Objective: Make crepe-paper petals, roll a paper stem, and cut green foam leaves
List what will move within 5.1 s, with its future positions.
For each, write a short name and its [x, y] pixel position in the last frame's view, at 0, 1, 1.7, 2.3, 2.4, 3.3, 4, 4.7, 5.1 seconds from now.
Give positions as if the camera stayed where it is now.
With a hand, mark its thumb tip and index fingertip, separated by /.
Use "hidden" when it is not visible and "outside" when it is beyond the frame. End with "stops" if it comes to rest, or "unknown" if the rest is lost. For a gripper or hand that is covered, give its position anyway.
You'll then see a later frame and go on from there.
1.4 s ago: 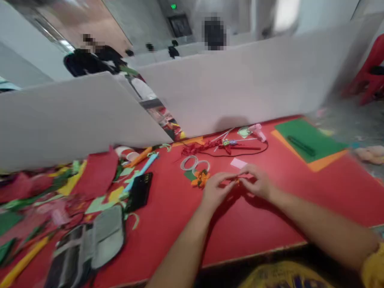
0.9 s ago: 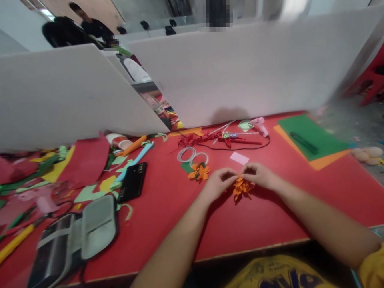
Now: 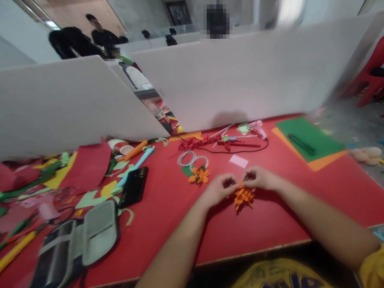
orange paper flower: [244, 198] [239, 186] [237, 178] [238, 182] [237, 179] [239, 184] [244, 201] [242, 195] [241, 192]
left hand: [242, 186]/[236, 188] [234, 180]/[236, 179] [231, 173]/[227, 173] [232, 184]/[239, 175] [235, 180]/[238, 174] [235, 180]/[235, 180] [245, 191]/[240, 191] [237, 185]/[239, 186] [236, 184]/[238, 185]
right hand: [239, 189]/[243, 184] [242, 177]/[239, 178] [241, 172]/[242, 168] [241, 177]/[239, 176] [241, 175]/[238, 174] [242, 179]/[242, 179] [243, 193]/[246, 189] [247, 185]/[242, 183] [245, 183]/[241, 183]

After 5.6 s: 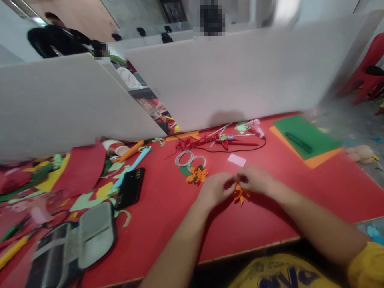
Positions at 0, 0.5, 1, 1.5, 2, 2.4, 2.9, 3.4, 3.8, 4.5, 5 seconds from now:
orange paper flower: [240, 194] [237, 186] [238, 185] [238, 188] [237, 180] [236, 181] [237, 180] [231, 173] [226, 169] [239, 177] [235, 173]
left hand: [234, 185]/[238, 185] [229, 174]/[237, 176] [232, 176]/[238, 178] [234, 179]/[238, 177] [234, 181]/[235, 175] [234, 183]/[235, 174] [235, 179]/[234, 170] [227, 174]/[225, 166] [221, 168]/[221, 165] [236, 178]/[234, 169] [237, 176]/[234, 169]
right hand: [243, 184]/[240, 185] [243, 178]/[239, 177] [243, 175]/[240, 177] [241, 176]/[238, 176] [239, 173]/[240, 171] [240, 174]/[241, 174] [240, 169]/[240, 167] [239, 174]/[239, 168] [238, 173]/[237, 167] [239, 170]/[239, 168] [241, 168]/[241, 165]

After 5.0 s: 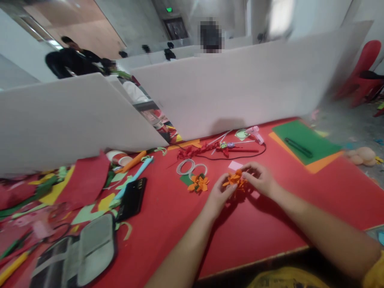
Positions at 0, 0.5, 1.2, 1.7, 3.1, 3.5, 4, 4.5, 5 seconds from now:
orange paper flower: [236, 181] [236, 179] [238, 183] [238, 187] [240, 187] [241, 194] [240, 197] [241, 193] [239, 191]
left hand: [238, 184]/[235, 177] [232, 179]/[234, 175] [232, 182]/[232, 177] [234, 184]/[233, 179] [236, 187]/[234, 182] [236, 191]/[239, 185] [240, 190]/[234, 189] stops
right hand: [241, 175]/[241, 172] [239, 179]/[243, 174] [241, 186]/[238, 180] [241, 187]/[243, 183] [242, 182]/[239, 179] [239, 184]/[240, 184] [239, 189]/[240, 187] [242, 187]/[241, 188] [240, 190]/[239, 192]

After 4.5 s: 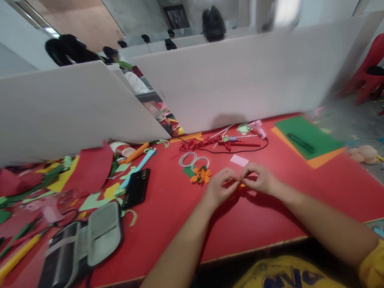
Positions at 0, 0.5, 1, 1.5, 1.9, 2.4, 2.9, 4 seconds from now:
orange paper flower: [242, 185] [241, 183] [243, 196] [245, 197] [246, 197] [244, 192] stops
left hand: [239, 181]/[238, 182] [237, 183]/[238, 182] [243, 186]/[237, 186] [246, 187]/[240, 188] [245, 187]/[240, 188] [240, 185]/[240, 186] [242, 187]/[241, 189] [237, 187]/[239, 187]
right hand: [244, 179]/[243, 180] [242, 182]/[241, 184] [239, 188]/[243, 182] [243, 190]/[245, 183] [246, 189]/[244, 184] [245, 185]/[243, 183] stops

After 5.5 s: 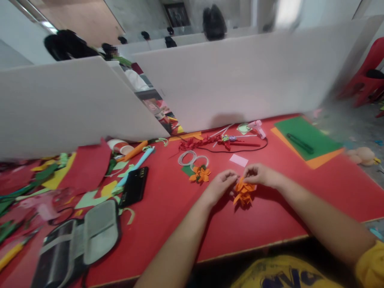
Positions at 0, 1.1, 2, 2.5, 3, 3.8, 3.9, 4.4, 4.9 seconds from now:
orange paper flower: [244, 192] [243, 195] [244, 198] [242, 193] [241, 183] [232, 172] [231, 171] [235, 172] [234, 173]
left hand: [239, 177]/[237, 179] [239, 187]/[238, 187] [241, 189]/[237, 191] [236, 185]/[237, 185] [241, 193]/[242, 175] [238, 175]/[233, 167] [236, 173]/[232, 166] [233, 170]/[236, 169] [237, 175]/[234, 169]
right hand: [240, 184]/[244, 180] [245, 186]/[242, 184] [245, 190]/[243, 187] [246, 188]/[243, 184] [244, 177]/[242, 176] [240, 170]/[241, 168] [239, 172]/[240, 170] [243, 169]/[242, 170] [241, 172]/[241, 171]

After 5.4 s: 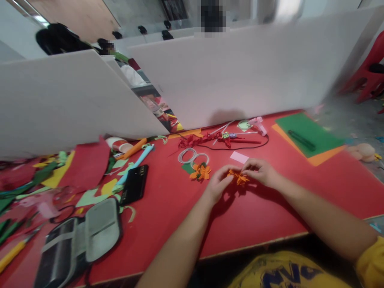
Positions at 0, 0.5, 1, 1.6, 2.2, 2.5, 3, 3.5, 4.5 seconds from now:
orange paper flower: [239, 178] [243, 185] [241, 187] [244, 192] [243, 189] [242, 188] [242, 185] [240, 182] [241, 186]
left hand: [236, 176]/[239, 171] [242, 179]/[240, 175] [240, 178]/[236, 180] [241, 182]/[238, 183] [240, 182]/[235, 178] [239, 181]/[239, 177] [236, 178]/[237, 177] [238, 175]/[235, 173] [236, 179]/[237, 179]
right hand: [242, 173]/[242, 174] [242, 176]/[242, 177] [241, 176]/[245, 178] [241, 186]/[244, 180] [240, 185]/[245, 178] [241, 182]/[244, 178] [242, 177]/[243, 175] [241, 175]/[241, 169] [239, 180]/[245, 178]

